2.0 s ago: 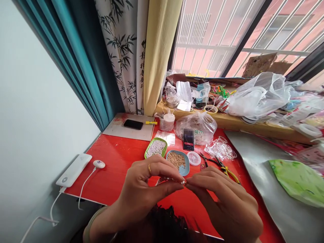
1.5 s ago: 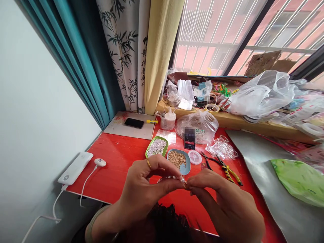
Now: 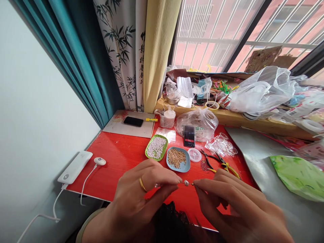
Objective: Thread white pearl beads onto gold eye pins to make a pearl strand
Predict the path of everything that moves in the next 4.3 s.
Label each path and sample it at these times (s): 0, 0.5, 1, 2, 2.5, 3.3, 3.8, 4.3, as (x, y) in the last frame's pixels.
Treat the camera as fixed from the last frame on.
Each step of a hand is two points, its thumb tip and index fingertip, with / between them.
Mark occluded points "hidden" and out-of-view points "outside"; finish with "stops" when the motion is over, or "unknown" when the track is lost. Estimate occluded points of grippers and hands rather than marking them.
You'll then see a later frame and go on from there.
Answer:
white pearl strand: (178, 182) (185, 185) (184, 185) (172, 184) (177, 184) (175, 184) (176, 186) (186, 191)
right hand: (204, 183)/(196, 190) (204, 192)/(196, 196) unknown

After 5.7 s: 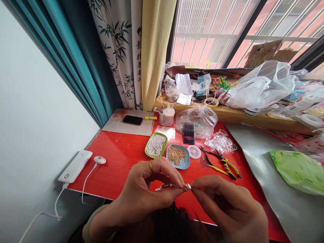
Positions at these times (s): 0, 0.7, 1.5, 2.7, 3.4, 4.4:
white pearl strand: (171, 186) (177, 182) (178, 171) (179, 178) (189, 168) (183, 173)
left hand: (183, 189)/(183, 189) (184, 187)/(185, 181) (175, 166)/(176, 171) (185, 172)/(187, 172) (183, 166)/(190, 168) (183, 157)/(188, 158)
right hand: (193, 188)/(191, 195) (190, 177)/(190, 186) (217, 169)/(217, 170) (216, 156)/(221, 158) (217, 153)/(218, 155) (183, 163)/(188, 153)

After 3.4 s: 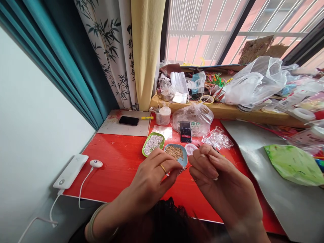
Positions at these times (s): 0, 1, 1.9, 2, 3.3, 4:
white pearl strand: (182, 170) (177, 176) (180, 172) (180, 172) (182, 177) (168, 172)
left hand: (177, 167)/(184, 169) (176, 159)/(181, 160) (176, 168)/(184, 164) (175, 168)/(185, 165) (159, 174)/(169, 161) (167, 166)/(172, 166)
right hand: (209, 154)/(210, 156) (177, 166)/(181, 155) (179, 170)/(183, 163) (181, 169)/(184, 164) (182, 170)/(182, 168) (182, 168)/(180, 163)

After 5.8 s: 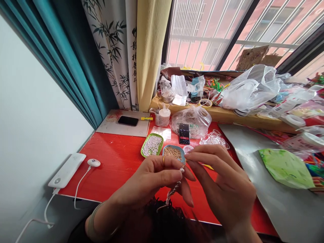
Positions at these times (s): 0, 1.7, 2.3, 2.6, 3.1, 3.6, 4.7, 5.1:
white pearl strand: (176, 186) (175, 169) (178, 173) (180, 168) (179, 173) (174, 183) (183, 176) (173, 164)
left hand: (183, 170)/(193, 179) (183, 149)/(182, 153) (184, 152)/(186, 151) (173, 146)/(190, 148) (182, 157)/(192, 147) (183, 164)/(199, 166) (185, 180)/(190, 176) (175, 162)/(179, 162)
right hand: (193, 158)/(188, 159) (198, 188)/(181, 206) (201, 188)/(190, 208) (211, 190)/(202, 212) (204, 224)/(187, 223) (243, 188)/(229, 162) (188, 155)/(185, 159) (172, 157)/(168, 166)

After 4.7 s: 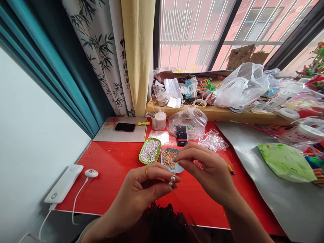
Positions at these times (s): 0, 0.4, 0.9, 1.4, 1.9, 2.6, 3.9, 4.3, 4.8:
white pearl strand: (172, 182) (167, 168) (161, 161) (156, 159) (156, 156) (162, 166) (162, 172) (162, 176) (162, 181)
yellow and black needle-nose pliers: (229, 167) (229, 167) (219, 159) (228, 158) (196, 159) (189, 168) (182, 180) (179, 184) (180, 189)
left hand: (174, 186)/(178, 181) (168, 167)/(172, 167) (162, 156)/(161, 155) (158, 152)/(157, 154) (154, 142)/(151, 141) (164, 156)/(160, 153) (162, 185)/(172, 185) (162, 184)/(166, 190) (160, 189)/(168, 197)
right hand: (177, 159)/(174, 163) (166, 162)/(164, 171) (217, 158)/(219, 156) (224, 157)/(222, 156) (189, 172)/(185, 160) (190, 175)/(184, 162) (195, 179)/(180, 172) (191, 179)/(176, 172) (194, 180)/(184, 183)

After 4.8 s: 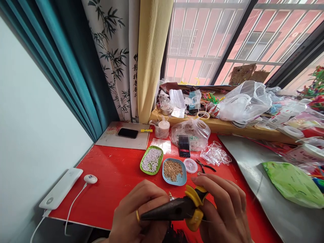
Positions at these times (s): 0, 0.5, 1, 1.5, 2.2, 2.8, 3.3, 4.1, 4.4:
white pearl strand: (171, 197) (165, 198) (169, 186) (169, 190) (169, 200) (168, 206) (165, 206) (161, 192) (162, 189)
yellow and black needle-nose pliers: (189, 208) (177, 189) (178, 193) (180, 199) (186, 215) (187, 219) (185, 218) (177, 202) (177, 200)
left hand: (170, 206)/(177, 215) (169, 190)/(174, 190) (168, 186)/(170, 190) (168, 194)/(173, 193) (170, 213)/(173, 213) (165, 219)/(172, 220) (162, 219)/(169, 218) (160, 202)/(165, 204) (160, 198)/(166, 201)
right hand: (202, 198)/(191, 201) (189, 193)/(182, 198) (184, 212)/(175, 206) (186, 211)/(173, 196) (192, 209)/(184, 206) (192, 213)/(185, 210) (191, 210)/(186, 210) (185, 193)/(177, 184) (189, 190)/(177, 186)

